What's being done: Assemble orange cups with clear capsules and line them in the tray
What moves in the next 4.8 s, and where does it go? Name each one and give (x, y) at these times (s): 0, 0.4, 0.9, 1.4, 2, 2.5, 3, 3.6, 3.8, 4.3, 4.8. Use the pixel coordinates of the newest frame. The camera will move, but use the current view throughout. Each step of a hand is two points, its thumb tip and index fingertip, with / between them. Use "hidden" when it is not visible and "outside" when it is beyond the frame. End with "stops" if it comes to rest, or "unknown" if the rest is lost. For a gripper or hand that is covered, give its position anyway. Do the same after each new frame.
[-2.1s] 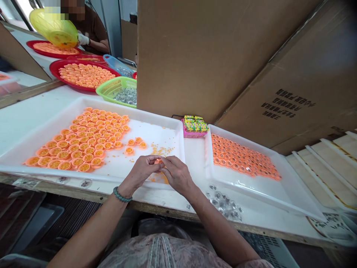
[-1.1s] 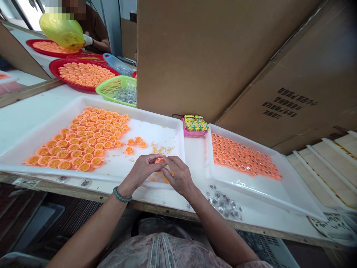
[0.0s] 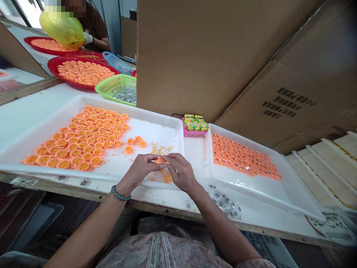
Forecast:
orange cup: (160, 160) (160, 162) (160, 160) (162, 159) (167, 164) hidden hidden hidden hidden hidden hidden
orange cup: (143, 144) (143, 144) (143, 144) (143, 144) (143, 144) (143, 144) (143, 144) (143, 143) (149, 145) (157, 154) (157, 157)
small yellow glue tube: (175, 170) (174, 172) (172, 169) (175, 163) hidden hidden hidden (161, 164) (144, 155) (169, 155) (191, 154)
right hand: (169, 165)/(163, 157) (167, 167)/(161, 160) (162, 167)/(160, 159) (164, 161)/(163, 156) (166, 165)/(167, 164) unknown

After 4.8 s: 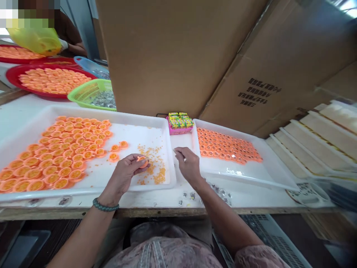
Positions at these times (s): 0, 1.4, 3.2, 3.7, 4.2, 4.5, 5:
orange cup: (143, 161) (147, 161) (166, 160) hidden hidden hidden hidden
small yellow glue tube: (176, 152) (165, 159) hidden hidden hidden (151, 170) (130, 159)
right hand: (176, 154)/(172, 153) (166, 159)/(166, 156) (167, 159)/(167, 157) unknown

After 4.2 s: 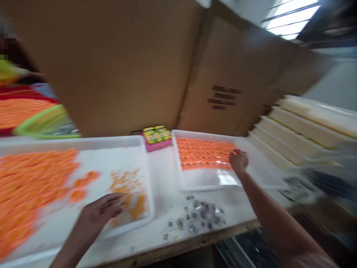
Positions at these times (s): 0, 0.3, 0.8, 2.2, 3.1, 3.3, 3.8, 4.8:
orange cup: (92, 176) (92, 176) (98, 175) (112, 195) (111, 197) stops
small yellow glue tube: hidden (107, 212) (83, 200) (165, 188) (177, 222) (178, 222) (172, 215) (128, 196)
left hand: (125, 197)/(125, 195) (108, 208)/(114, 215) (86, 197)/(94, 196) (109, 195)/(110, 191) (113, 196)/(112, 193) (112, 198)/(112, 194) (113, 198)/(112, 194) (108, 198)/(110, 194)
right hand: (231, 148)/(228, 149) (121, 165)/(115, 164) (95, 180)/(87, 178) (164, 188)/(161, 190) (175, 224)/(169, 214) (177, 222)/(169, 213) (173, 217)/(167, 213) (127, 199)/(128, 192)

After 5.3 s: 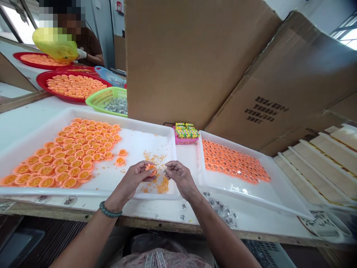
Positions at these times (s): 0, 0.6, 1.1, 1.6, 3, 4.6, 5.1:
orange cup: (151, 169) (152, 169) (152, 170) (152, 172) (152, 173) (218, 161) hidden
clear capsule: (166, 172) (166, 168) (163, 170) (157, 170) (152, 171) (219, 160) hidden
left hand: (156, 169)/(155, 165) (156, 171)/(155, 165) (157, 175)/(156, 166) (158, 178)/(158, 169) (158, 181)/(161, 171) unknown
right hand: (167, 171)/(166, 165) (165, 168)/(163, 162) (163, 169)/(163, 166) (158, 171)/(156, 168) (154, 174)/(151, 169) (223, 160)/(219, 159) unknown

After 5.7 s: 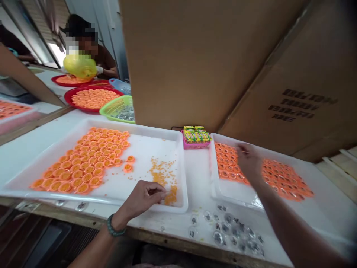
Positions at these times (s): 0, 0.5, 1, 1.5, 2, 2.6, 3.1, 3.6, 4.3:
orange cup: (128, 168) (128, 170) (151, 164) (151, 170) (152, 174) (153, 175) (156, 180) (158, 180) (156, 182)
small yellow glue tube: hidden (157, 198) (132, 163) (150, 170) (166, 177) (170, 172) (208, 199) (213, 220) (176, 183)
left hand: (168, 193)/(168, 196) (159, 196)/(159, 203) (136, 167)/(140, 162) (149, 169)/(152, 167) (152, 170)/(154, 170) (152, 170)/(155, 173) (160, 176)/(158, 175) (162, 177)/(161, 174) (162, 180)/(162, 177)
right hand: (238, 150)/(235, 147) (131, 170)/(129, 171) (149, 169)/(150, 164) (164, 179)/(160, 174) (166, 177)/(162, 179) (168, 173)/(164, 172) (206, 198)/(203, 196) (209, 215)/(205, 214) (175, 188)/(175, 180)

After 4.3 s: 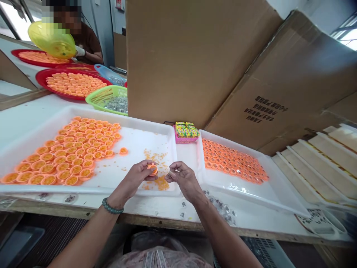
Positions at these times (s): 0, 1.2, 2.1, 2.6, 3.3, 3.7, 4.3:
small yellow glue tube: (171, 169) (163, 166) (163, 167) (156, 171) hidden hidden (161, 177)
clear capsule: (168, 176) (163, 171) (162, 171) (154, 168) (154, 168) (153, 167) (151, 166)
left hand: (159, 167)/(157, 166) (160, 174)/(159, 164) (159, 175)/(159, 165) (158, 174)/(161, 166) (156, 172)/(159, 169) (158, 171)/(160, 165) (158, 169)/(156, 167)
right hand: (172, 173)/(171, 167) (164, 170)/(162, 165) (163, 170)/(161, 166) (155, 167)/(154, 165) (156, 165)/(156, 166) (159, 166)/(157, 167) (155, 175)/(152, 163)

